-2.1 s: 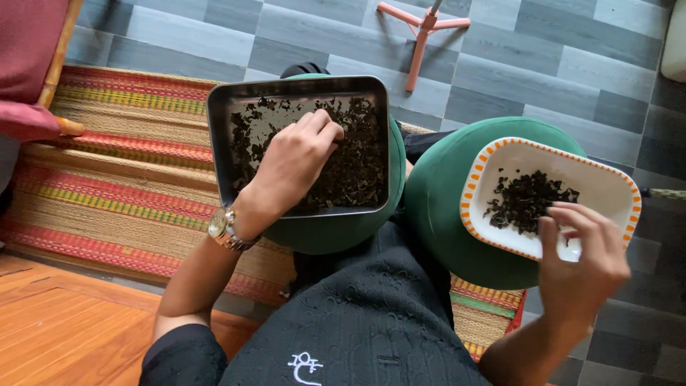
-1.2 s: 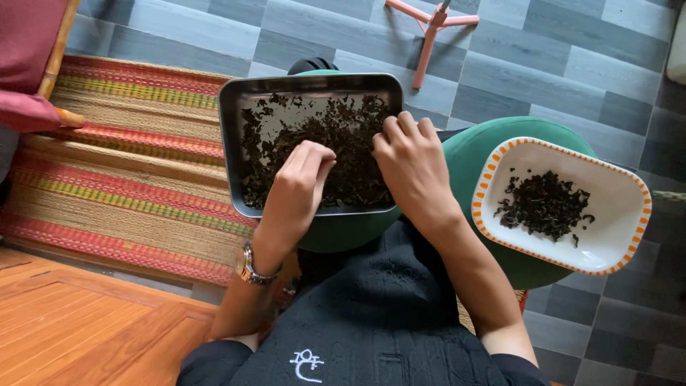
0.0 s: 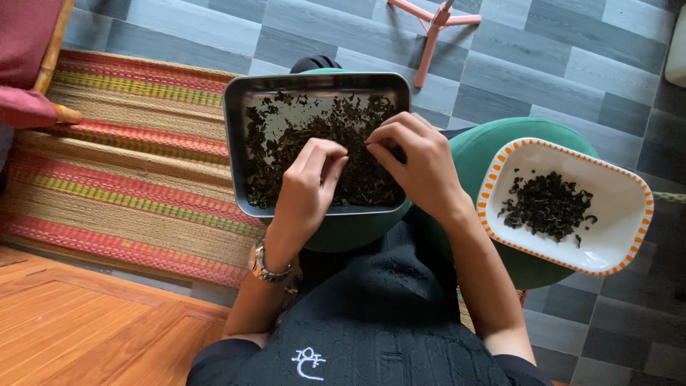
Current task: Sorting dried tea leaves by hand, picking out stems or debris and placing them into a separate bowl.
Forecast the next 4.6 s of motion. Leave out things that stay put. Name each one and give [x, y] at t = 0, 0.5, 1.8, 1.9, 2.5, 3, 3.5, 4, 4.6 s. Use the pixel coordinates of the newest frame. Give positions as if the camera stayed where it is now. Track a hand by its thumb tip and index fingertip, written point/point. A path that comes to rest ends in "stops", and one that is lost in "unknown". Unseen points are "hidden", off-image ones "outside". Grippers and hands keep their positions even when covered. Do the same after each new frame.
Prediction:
small dried tea stem: hidden [369, 148] hidden hidden hidden [379, 143] [412, 155] [572, 218] [601, 235]
left hand: [344, 157]/[344, 155] [369, 150]/[366, 146] [322, 153]/[319, 153] [324, 153]/[322, 153] [357, 161]/[357, 159] [377, 147]/[376, 143] [367, 143]/[371, 140] [524, 187]/[525, 183] [588, 242]/[608, 229]
right hand: [367, 144]/[373, 141] [375, 147]/[369, 142] [363, 158]/[363, 152] [357, 155]/[363, 155] [360, 149]/[365, 150] [378, 145]/[381, 132] [420, 153]/[422, 144] [576, 216]/[587, 216] [599, 233]/[607, 234]

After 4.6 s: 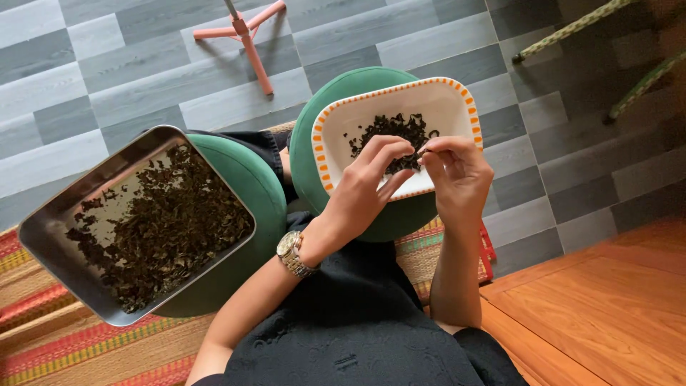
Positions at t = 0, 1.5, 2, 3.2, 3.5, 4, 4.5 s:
dried tea leaf piece: hidden hidden hidden hidden [197, 231] [220, 221] [332, 176]
left hand: [411, 168]/[413, 149] [232, 211]/[235, 210] [155, 205]/[159, 190] [180, 225]/[187, 211] [205, 235]/[199, 230] [213, 229]/[215, 220] [284, 246]/[269, 252]
right hand: [423, 151]/[431, 147] [386, 154]/[387, 155] [356, 163]/[358, 162] [272, 200]/[269, 197] [199, 238]/[179, 224] [218, 224]/[219, 221] [335, 168]/[335, 171]

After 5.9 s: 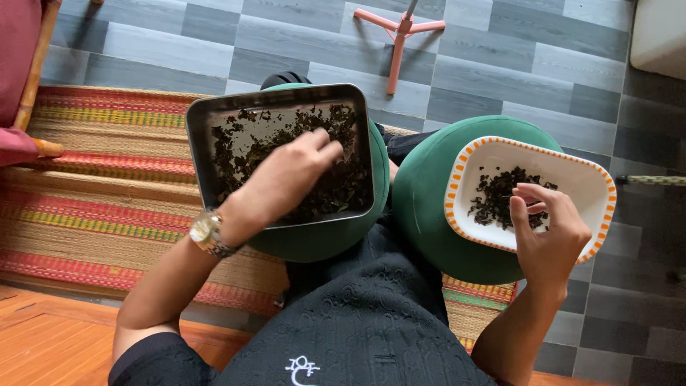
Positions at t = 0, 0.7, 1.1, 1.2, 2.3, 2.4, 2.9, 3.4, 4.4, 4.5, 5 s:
dried tea leaf piece: hidden hidden hidden hidden [343, 173] [343, 174] [433, 180] hidden hidden hidden hidden
left hand: [314, 163]/[332, 156] [297, 137]/[301, 135] [306, 153]/[314, 149] [303, 153]/[317, 149] [336, 174]/[341, 167] [340, 175]/[344, 168] [307, 160]/[305, 160] [337, 181]/[350, 167] [302, 154]/[318, 136] [297, 155]/[312, 133] [310, 167]/[315, 142]
right hand: [518, 194]/[520, 189] [518, 194]/[520, 190] [516, 194]/[517, 191] [514, 194]/[515, 191] [346, 179]/[345, 170] [344, 175]/[342, 168] [441, 175]/[438, 177] [546, 201]/[542, 206] [391, 182]/[390, 178] [379, 180]/[377, 176] [346, 181]/[344, 170]

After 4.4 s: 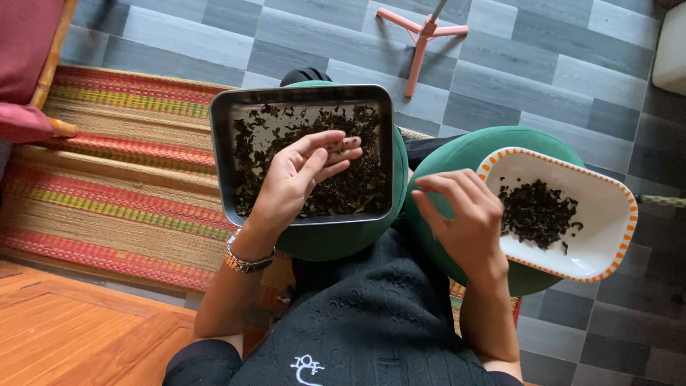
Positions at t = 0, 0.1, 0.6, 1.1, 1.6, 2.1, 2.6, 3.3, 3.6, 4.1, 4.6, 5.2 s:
dried tea leaf piece: [339, 147] [335, 144] [335, 157] [349, 167] [350, 164] [354, 165] [377, 172] [561, 204] hidden hidden hidden hidden
left hand: [327, 151]/[344, 134] [322, 152]/[338, 130] [333, 165]/[340, 140] [349, 177]/[362, 147] [346, 176]/[357, 145] [348, 175]/[357, 145] [334, 160]/[330, 148] [335, 172]/[326, 163] [339, 167]/[340, 163] [341, 161]/[339, 163] [369, 187]/[367, 186] [357, 182]/[356, 164]
right hand: [415, 186]/[416, 181] [403, 183]/[402, 178] [369, 181]/[369, 170] [358, 170]/[344, 168] [357, 163]/[349, 164] [358, 161]/[358, 163] [383, 171]/[376, 165] [567, 208]/[563, 200] [563, 205]/[563, 197] [500, 194]/[501, 191] [371, 188]/[370, 185] [433, 198]/[431, 194]

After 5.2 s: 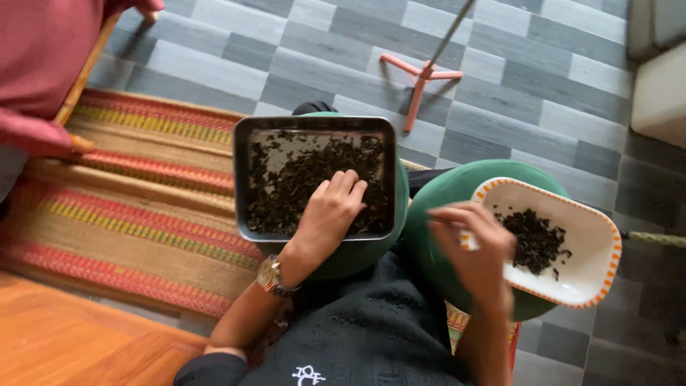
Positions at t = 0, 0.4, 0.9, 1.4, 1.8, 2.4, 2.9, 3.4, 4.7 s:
left hand: [362, 204]/[362, 186] [335, 190]/[348, 180] [351, 189]/[346, 187] [357, 195]/[362, 194] [364, 200]/[366, 193] [368, 188]/[365, 183] [368, 212]/[365, 201] [373, 203]/[366, 201] [318, 195]/[310, 190]
right hand: [433, 219]/[432, 215] [535, 248]/[532, 244] [547, 248]/[550, 241] [526, 240]/[528, 237] [519, 237]/[523, 235] [513, 235]/[516, 232] [509, 234]/[511, 232] [488, 230]/[489, 229] [376, 202]/[376, 200]

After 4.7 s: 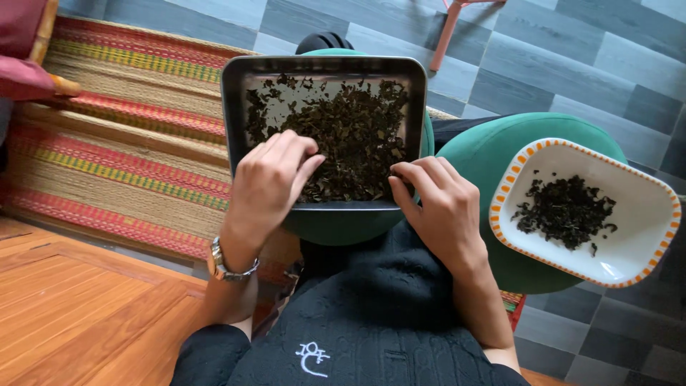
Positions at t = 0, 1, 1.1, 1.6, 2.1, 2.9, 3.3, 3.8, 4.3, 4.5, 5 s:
dried tea leaf piece: hidden hidden hidden hidden hidden hidden [367, 168] [385, 171] [499, 190] [580, 220] hidden
left hand: [324, 159]/[315, 153] [320, 169]/[316, 165] [320, 168]/[317, 165] [316, 157]/[313, 157] [323, 163]/[322, 164] [332, 170]/[328, 171] [364, 172]/[364, 172] [381, 179]/[381, 176] [400, 189]/[396, 181] [390, 195]/[392, 174] [386, 192]/[400, 167]
right hand: [394, 171]/[394, 168] [367, 160]/[365, 155] [367, 159]/[366, 157] [368, 156]/[372, 161] [366, 160]/[367, 154] [366, 155]/[372, 163] [374, 170]/[373, 164] [386, 173]/[389, 170] [502, 193]/[507, 196] [580, 222]/[586, 222] [600, 226]/[597, 220]

